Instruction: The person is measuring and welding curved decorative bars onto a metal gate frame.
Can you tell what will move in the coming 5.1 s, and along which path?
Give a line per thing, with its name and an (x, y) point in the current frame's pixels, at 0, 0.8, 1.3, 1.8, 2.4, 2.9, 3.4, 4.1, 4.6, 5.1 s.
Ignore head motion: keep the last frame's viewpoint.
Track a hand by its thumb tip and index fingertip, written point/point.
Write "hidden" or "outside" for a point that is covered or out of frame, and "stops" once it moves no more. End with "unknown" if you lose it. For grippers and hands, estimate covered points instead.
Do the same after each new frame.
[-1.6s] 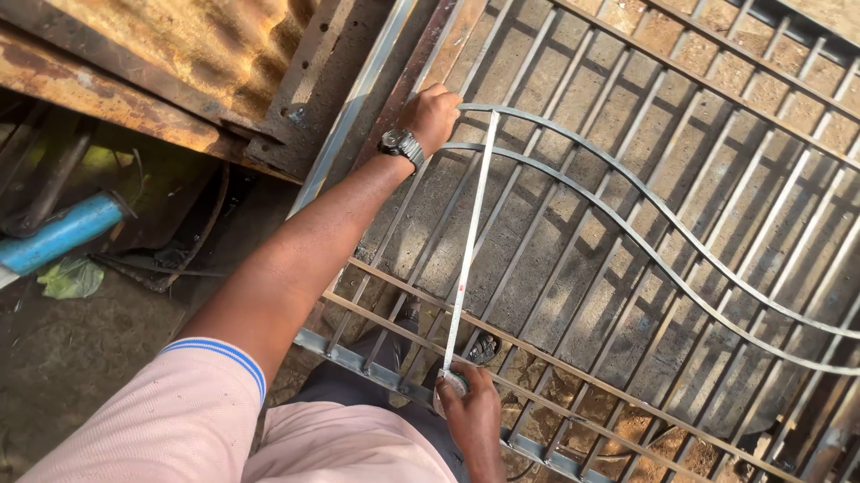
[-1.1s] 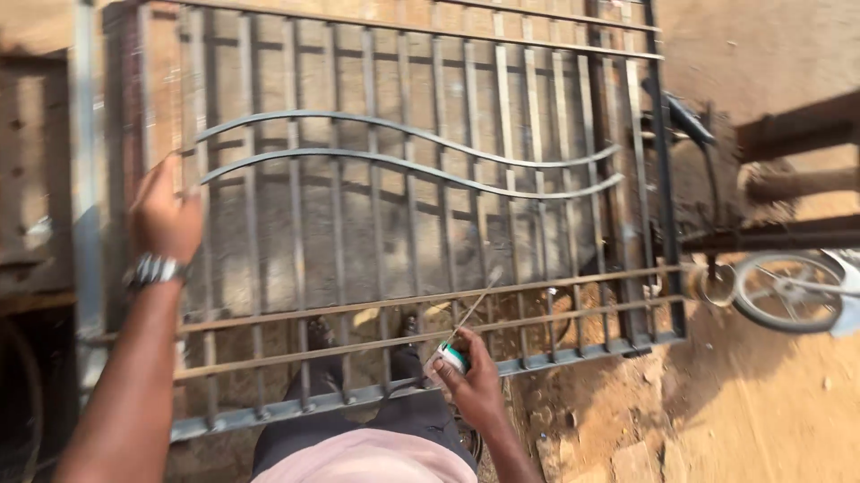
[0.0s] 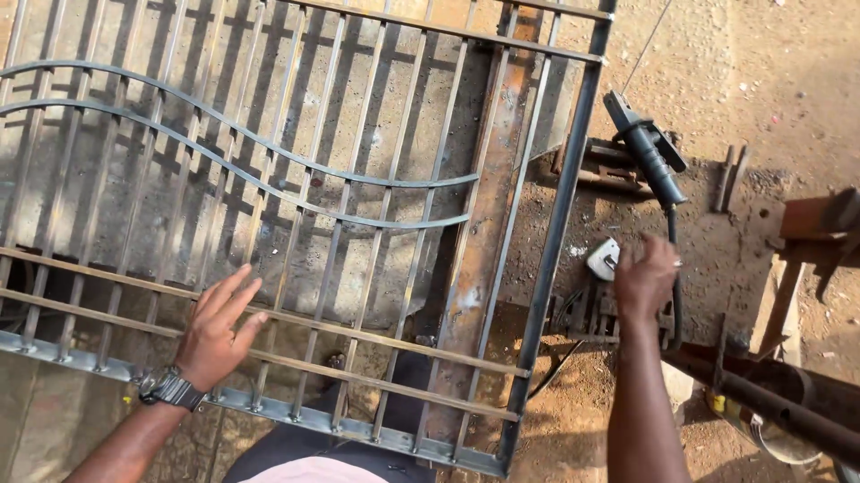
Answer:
blue and black welding electrode holder with rod: (644, 148) hidden hidden hidden outside (639, 365) (646, 367) (622, 404) (602, 384) (602, 382)
left hand: (263, 317)/(261, 280) (206, 457)/(182, 431) (214, 451)/(197, 430) (201, 463)/(184, 443) (250, 465)/(228, 441) (332, 344)/(310, 312) (365, 219)/(341, 179) (369, 221)/(350, 184) stops

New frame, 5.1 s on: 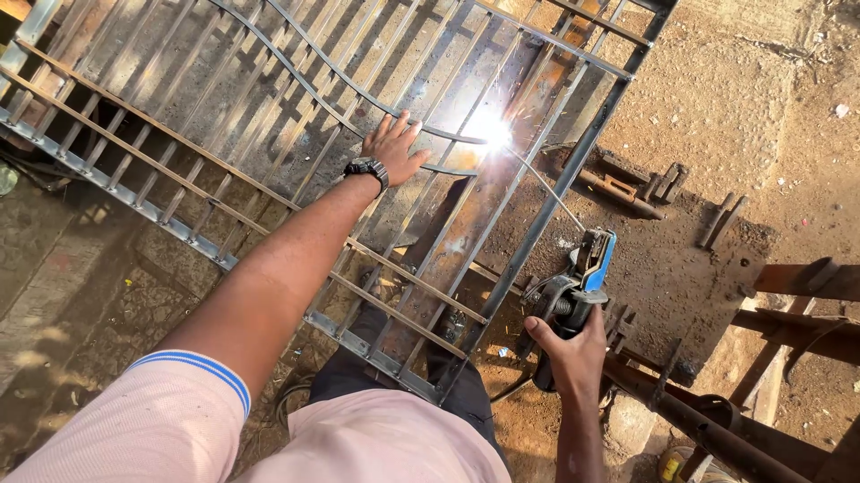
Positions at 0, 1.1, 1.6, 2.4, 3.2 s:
blue and black welding electrode holder with rod: (578, 294) (587, 295) (575, 325) (568, 326) (583, 325)
right hand: (529, 320)/(569, 300) (541, 321)/(575, 300) (521, 353)/(565, 329) (518, 360)/(561, 332) (545, 357)/(575, 333)

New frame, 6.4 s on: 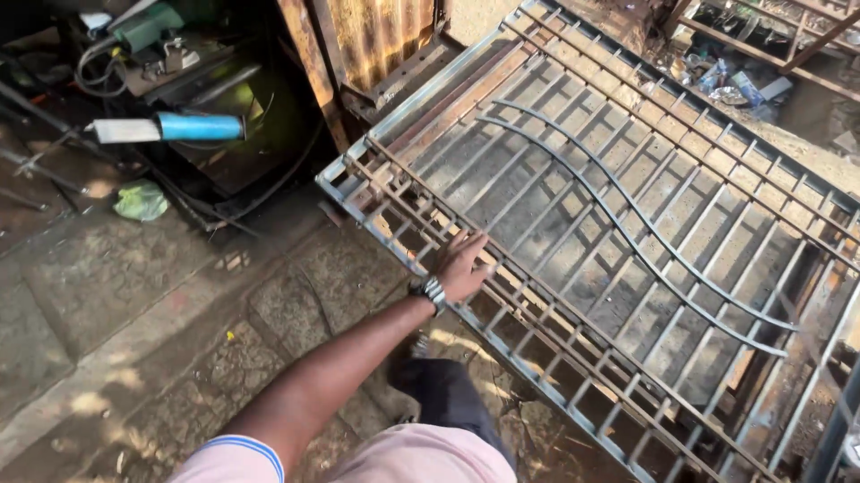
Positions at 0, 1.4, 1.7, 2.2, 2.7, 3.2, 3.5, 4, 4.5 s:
blue and black welding electrode holder with rod: hidden hidden (358, 120) (401, 89) (411, 103) (413, 99) stops
left hand: (487, 270)/(482, 237) (538, 150)/(554, 140) (542, 154)/(559, 138) (535, 146)/(554, 136) (535, 145)/(554, 135) stops

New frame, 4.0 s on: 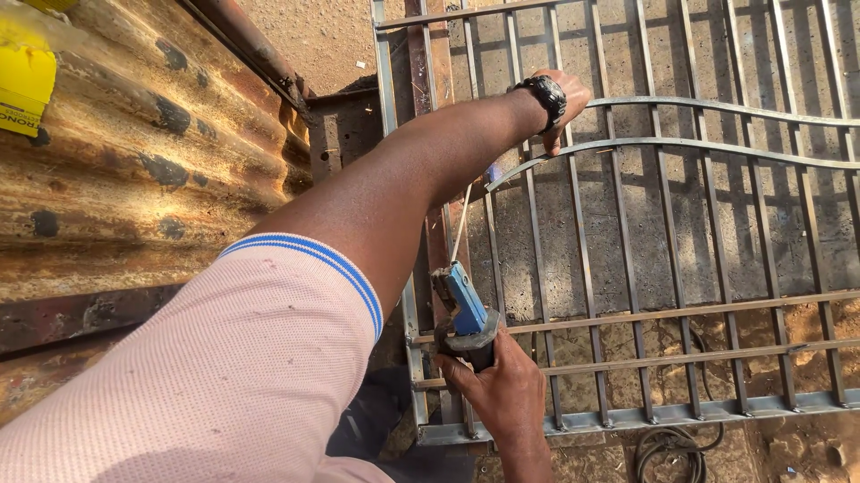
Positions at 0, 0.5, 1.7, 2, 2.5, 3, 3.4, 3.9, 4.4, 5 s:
blue and black welding electrode holder with rod: (469, 326) (476, 327) (484, 376) (485, 372) (487, 374) (484, 368) (484, 369) (487, 367) (486, 367) (485, 374)
left hand: (550, 156)/(553, 115) (549, 158)/(558, 115) (551, 145)/(550, 106) (546, 145)/(548, 109) (547, 140)/(549, 113) (544, 143)/(547, 108) (550, 143)/(557, 94) (547, 140)/(551, 99) (548, 143)/(552, 99) (548, 115)/(551, 90)
right hand: (437, 360)/(470, 324) (441, 361)/(474, 330) (448, 410)/(478, 376) (449, 403)/(479, 369) (452, 406)/(481, 374) (450, 401)/(480, 364) (451, 400)/(479, 364) (453, 400)/(483, 365) (456, 400)/(481, 368) (455, 404)/(481, 372)

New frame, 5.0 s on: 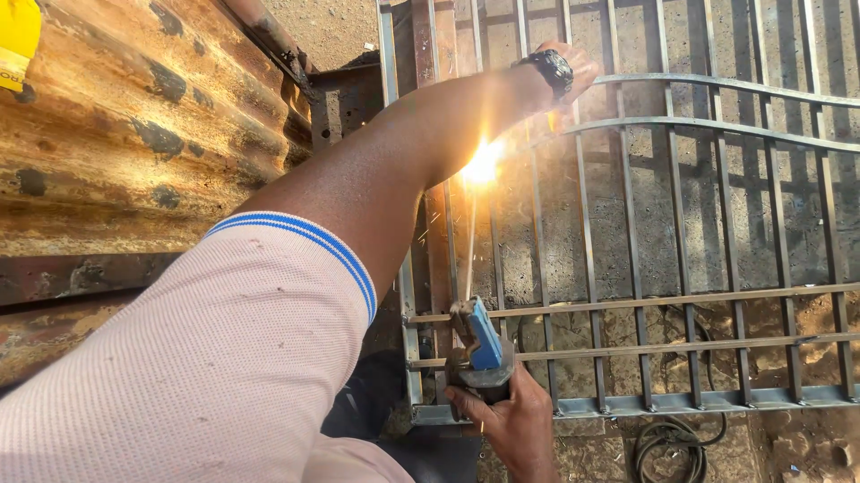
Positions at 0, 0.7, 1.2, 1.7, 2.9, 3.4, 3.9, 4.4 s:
blue and black welding electrode holder with rod: (482, 361) (457, 414) hidden hidden outside outside outside outside
left hand: (565, 106)/(570, 81) (562, 113)/(556, 72) (526, 256)/(535, 219) (476, 452)/(464, 429) (738, 145)/(728, 93) (716, 104)/(704, 46) (711, 106)/(700, 47) (703, 107)/(693, 46)
right hand: (450, 389)/(479, 359) (433, 450)/(470, 381) unknown

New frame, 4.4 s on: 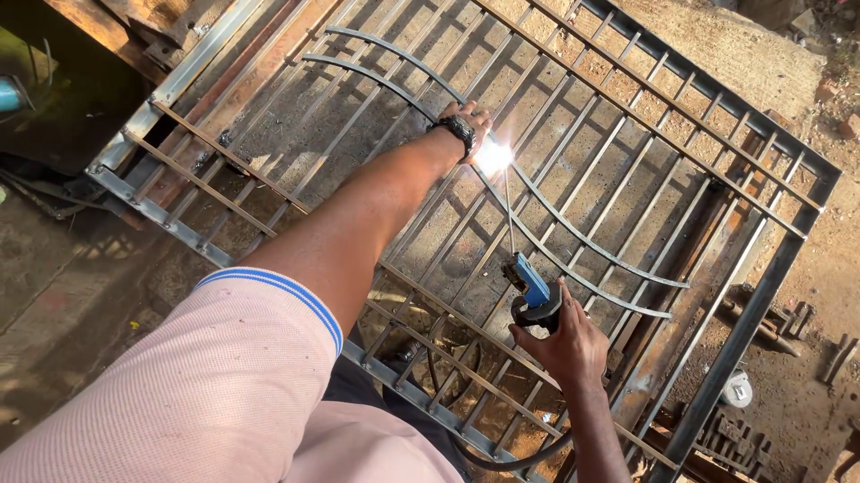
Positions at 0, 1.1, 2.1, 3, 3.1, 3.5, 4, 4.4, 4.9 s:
blue and black welding electrode holder with rod: (536, 302) (539, 303) (561, 338) (528, 329) (528, 330) (530, 328) (530, 329) (531, 328) (552, 346)
left hand: (471, 160)/(489, 118) (474, 163)/(490, 120) (472, 161)/(490, 119) (476, 135)/(490, 118) (476, 139)/(490, 118) (473, 157)/(491, 117) (473, 150)/(490, 115) (468, 145)/(490, 114) (472, 158)/(489, 116)
right hand: (512, 334)/(563, 281) (512, 334)/(565, 286) (526, 365)/(574, 317) (500, 360)/(549, 311) (500, 361)/(549, 311) (500, 361)/(549, 313) (499, 359)/(548, 311) (502, 358)/(551, 312) (511, 366)/(561, 321)

